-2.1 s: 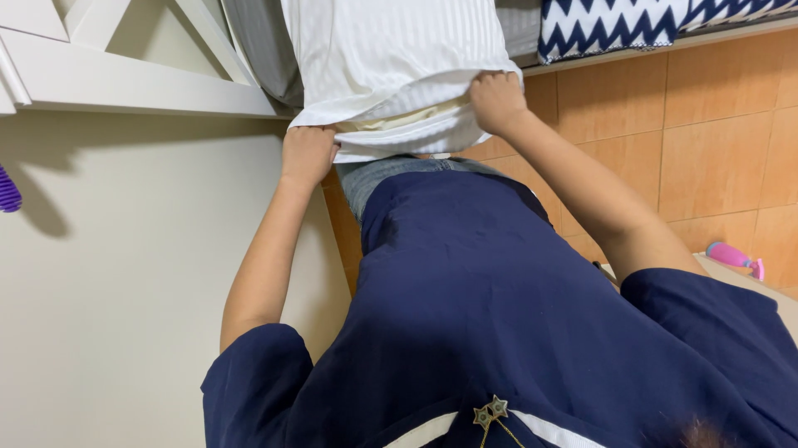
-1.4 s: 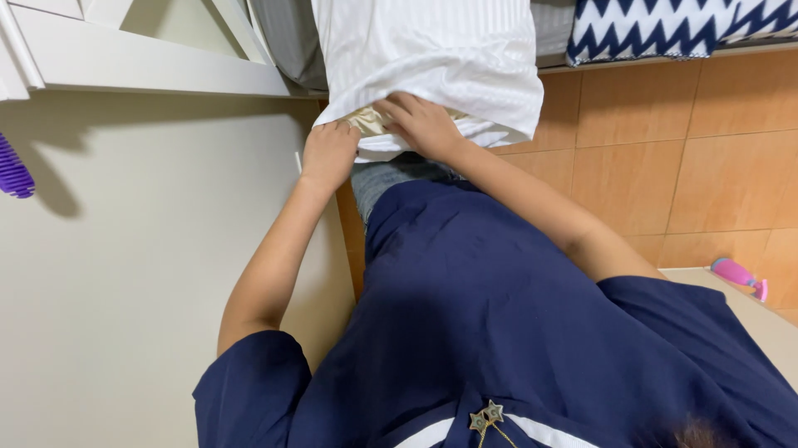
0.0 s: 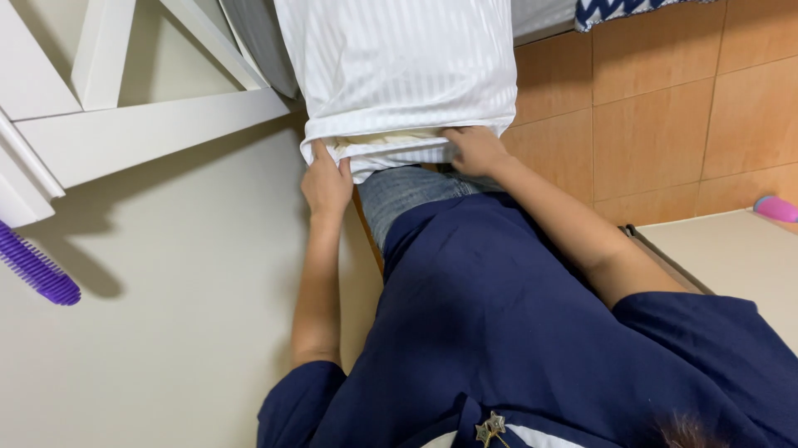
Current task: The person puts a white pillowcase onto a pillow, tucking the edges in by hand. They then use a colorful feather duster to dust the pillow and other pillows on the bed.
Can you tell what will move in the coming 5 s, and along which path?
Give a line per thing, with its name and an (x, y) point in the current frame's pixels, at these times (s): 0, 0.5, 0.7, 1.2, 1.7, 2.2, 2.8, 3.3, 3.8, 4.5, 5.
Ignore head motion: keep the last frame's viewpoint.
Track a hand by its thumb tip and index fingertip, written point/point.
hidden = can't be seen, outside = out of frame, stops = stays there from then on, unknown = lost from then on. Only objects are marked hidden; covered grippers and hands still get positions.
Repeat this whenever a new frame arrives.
pillow in white striped pillowcase: (401, 68) (407, 49) (405, 45) (404, 39) (417, 60) (406, 74) (404, 89) (395, 96) (380, 98) (397, 89) (397, 81)
left hand: (346, 157)/(319, 137) (356, 104)/(321, 97) (335, 96)/(296, 94) (336, 123)/(320, 118) (325, 170)/(315, 162) (344, 200)/(327, 186) (376, 153)/(367, 147) (352, 114)/(361, 111) (368, 178)/(374, 173) (392, 185)/(404, 190) (373, 167)/(364, 155)
right hand: (458, 159)/(447, 138) (495, 75)/(498, 62) (496, 63)/(500, 53) (506, 83)/(507, 70) (522, 95)/(527, 76) (525, 168)/(524, 135) (475, 134)/(513, 92) (442, 156)/(436, 140) (437, 119)/(436, 110) (464, 94)/(465, 80) (469, 101)/(476, 88)

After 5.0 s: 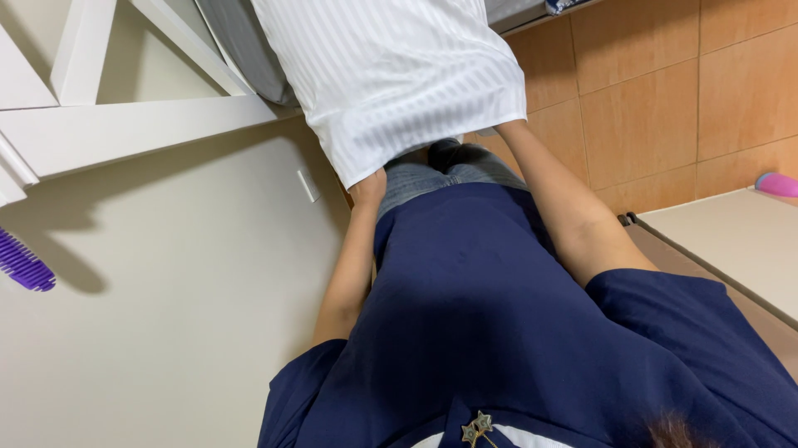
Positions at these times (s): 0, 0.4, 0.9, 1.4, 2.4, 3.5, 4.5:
pillow in white striped pillowcase: (393, 68) (400, 65) (392, 56) (410, 54) (391, 86) (390, 73) (406, 83)
left hand: (376, 159)/(366, 148) (370, 134)/(359, 122) (358, 121)/(341, 108) (351, 120)/(329, 109) (379, 148)/(353, 132) (378, 118)/(354, 96) (355, 165)/(338, 155)
right hand: (470, 82)/(475, 68) (455, 82)/(467, 55) (462, 62)/(468, 37) (486, 61)/(500, 32) (449, 127)/(463, 84) (451, 78)/(461, 59) (497, 113)/(509, 92)

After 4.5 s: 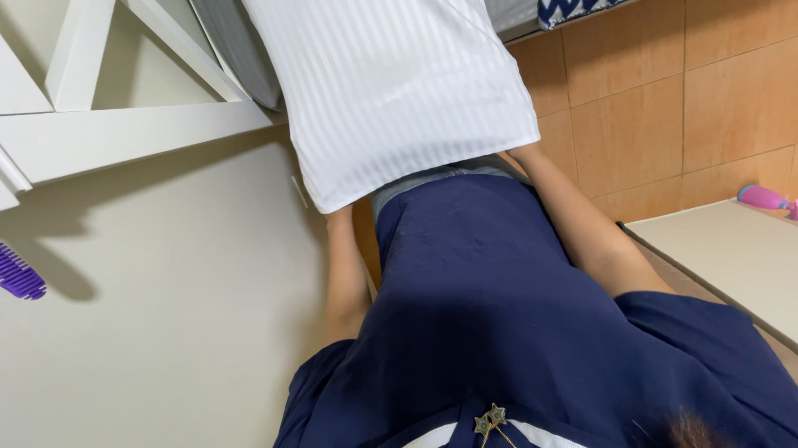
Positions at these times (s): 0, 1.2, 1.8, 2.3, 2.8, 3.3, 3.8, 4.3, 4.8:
pillow in white striped pillowcase: (393, 85) (390, 101) (374, 101) (338, 94) (329, 53) (318, 1) outside outside outside
left hand: (340, 166)/(323, 155) (329, 231)/(320, 229) (293, 216)/(300, 216) (378, 187)/(394, 175) (365, 199)/(372, 193) (340, 189)/(346, 189) (220, 209)/(229, 200) (230, 198)/(231, 186) (144, 29)/(130, 30)
right hand: (484, 117)/(495, 97) (548, 149)/(545, 155) (497, 167)/(499, 178) (416, 218)/(428, 214) outside outside unknown

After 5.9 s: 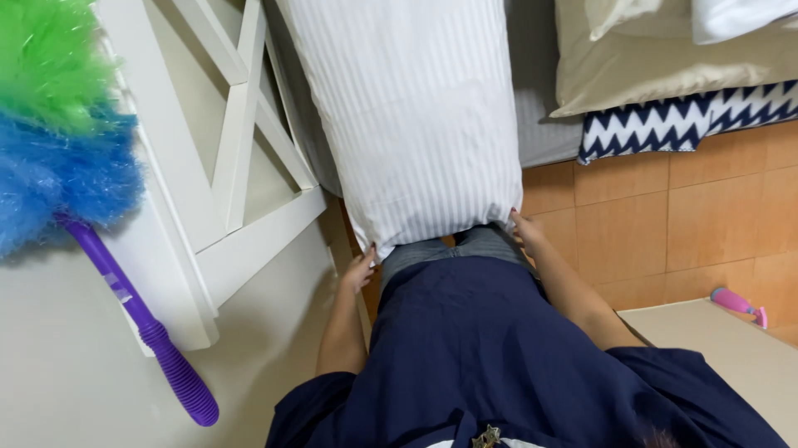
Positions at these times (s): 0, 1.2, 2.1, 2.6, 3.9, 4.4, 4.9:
rainbow feather duster with purple handle: (62, 199) (62, 199) (280, 228) (489, 144) hidden (515, 210) (479, 153)
left hand: (372, 245)/(363, 253) (363, 328)/(352, 318) (322, 298)/(323, 288) (435, 278)/(437, 273) (418, 242)/(415, 235) (400, 283)/(407, 279) (404, 278)/(409, 276)
right hand: (512, 208)/(513, 216) (556, 237)/(552, 237) (474, 195)/(463, 190) (501, 98)/(491, 89) unknown

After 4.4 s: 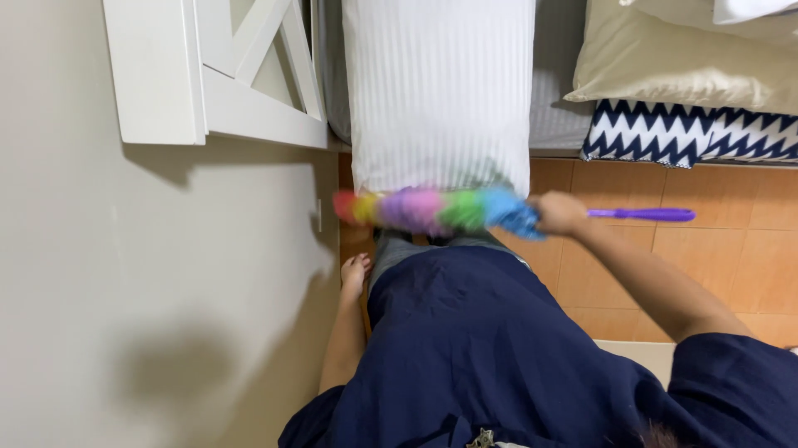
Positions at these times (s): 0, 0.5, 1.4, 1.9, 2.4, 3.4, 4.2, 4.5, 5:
rainbow feather duster with purple handle: (486, 210) (471, 142) (433, 188) (465, 111) (407, 74) (506, 11) (445, 90) (474, 143) (494, 135)
left hand: (360, 253)/(368, 251) (365, 249)/(371, 248) (350, 239)/(357, 241) (330, 194)/(311, 195) (421, 97)/(401, 57) (436, 113)/(402, 67) (421, 145)/(393, 109) (416, 177)/(392, 173) (396, 198)/(392, 187)
right hand: (538, 221)/(529, 211) (514, 181)/(517, 173) (477, 210)/(476, 202) (511, 166)/(515, 164) (454, 142)/(455, 149) (504, 66)/(507, 81) (475, 151)/(481, 144) (530, 171)/(528, 160) (533, 183)/(533, 176)

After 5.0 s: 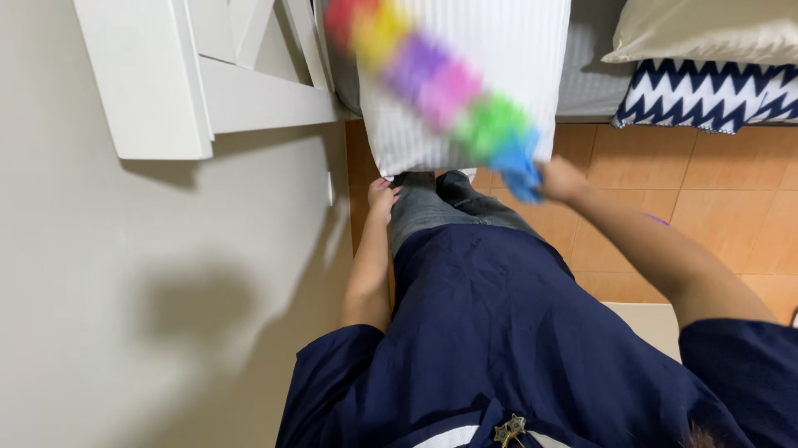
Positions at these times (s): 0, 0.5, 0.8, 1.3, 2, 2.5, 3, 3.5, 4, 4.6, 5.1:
pillow in white striped pillowcase: (464, 62) (464, 62) (414, 64) (400, 35) outside outside (434, 16) (394, 37) (373, 24) (359, 5) (334, 14)
rainbow feather duster with purple handle: (490, 128) (477, 124) (471, 104) (515, 157) (506, 131) (540, 127) (542, 136) (524, 114) outside (385, 149) (361, 55)
left hand: (389, 186)/(386, 174) (364, 160)/(371, 165) (354, 133)/(379, 140) (303, 81)/(301, 90) outside unknown
right hand: (530, 181)/(532, 172) (525, 177)/(527, 170) (492, 171)/(492, 173) (502, 218)/(499, 235) (480, 195)/(473, 211) (498, 207)/(493, 212) (523, 201)/(517, 212) (528, 179)/(524, 190) (550, 22)/(556, 12) (434, 160)/(404, 135) (416, 109)/(399, 76)

